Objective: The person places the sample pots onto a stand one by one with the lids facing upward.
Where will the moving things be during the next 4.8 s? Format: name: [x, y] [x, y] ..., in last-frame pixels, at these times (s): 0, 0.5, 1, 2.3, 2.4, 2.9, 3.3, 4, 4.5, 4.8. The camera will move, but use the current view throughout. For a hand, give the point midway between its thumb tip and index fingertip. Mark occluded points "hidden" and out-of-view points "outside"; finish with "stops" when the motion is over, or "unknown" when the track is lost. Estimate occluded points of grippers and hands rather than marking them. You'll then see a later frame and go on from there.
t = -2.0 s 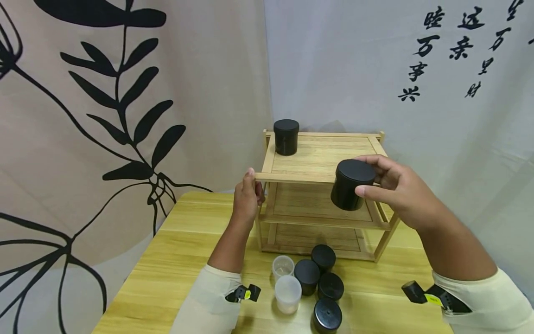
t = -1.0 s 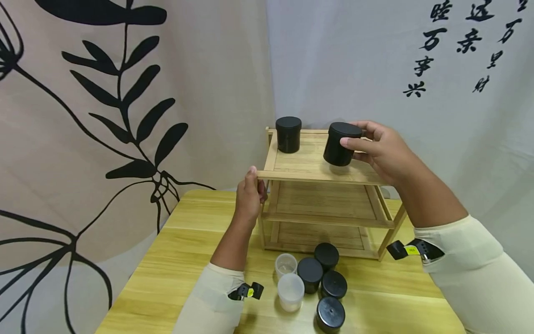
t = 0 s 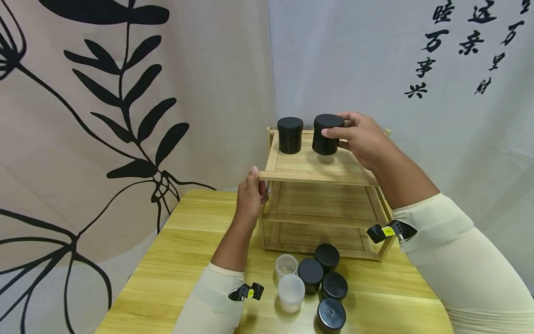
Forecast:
right hand: [320, 126] [317, 127] [314, 127] [321, 126] [322, 125] [326, 122] [331, 122] [335, 129] [344, 133] [351, 139]

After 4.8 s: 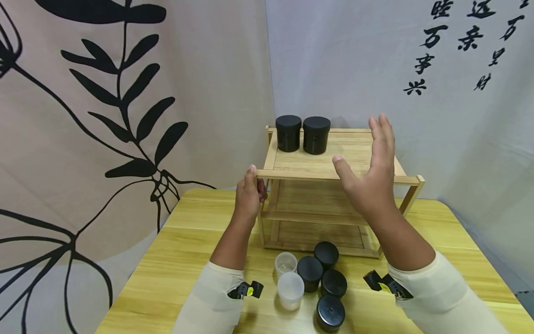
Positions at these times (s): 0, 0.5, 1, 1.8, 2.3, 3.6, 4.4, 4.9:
right hand: [348, 136] [354, 151] [353, 177] [365, 212] [358, 228] [324, 245] [321, 252] [320, 254]

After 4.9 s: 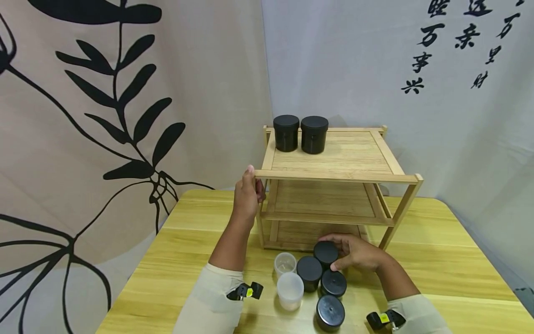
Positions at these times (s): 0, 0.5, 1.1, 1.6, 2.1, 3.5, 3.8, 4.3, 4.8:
black lidded sample pot: [325, 254] [325, 252] [325, 250] [327, 249] [331, 249] [344, 242] [345, 241] [344, 236] [344, 229]
right hand: [320, 254] [320, 251] [319, 247] [320, 246] [323, 245] [336, 237] [339, 234] [338, 228] [339, 222]

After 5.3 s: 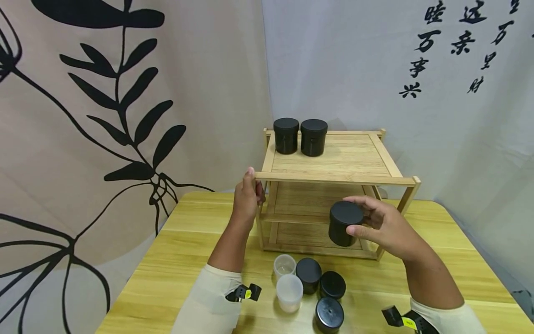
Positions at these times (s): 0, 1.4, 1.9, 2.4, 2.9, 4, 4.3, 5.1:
black lidded sample pot: [345, 224] [347, 192] [345, 175] [344, 154] [344, 144] [346, 138] stops
right hand: [340, 215] [343, 181] [342, 162] [342, 142] [341, 133] [343, 124] [342, 124] unknown

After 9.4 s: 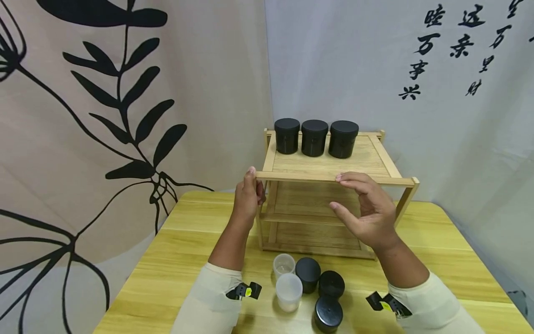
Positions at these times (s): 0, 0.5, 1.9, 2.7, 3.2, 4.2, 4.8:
right hand: [332, 194] [331, 205] [312, 251] [305, 257] [303, 263] [300, 272] [299, 274]

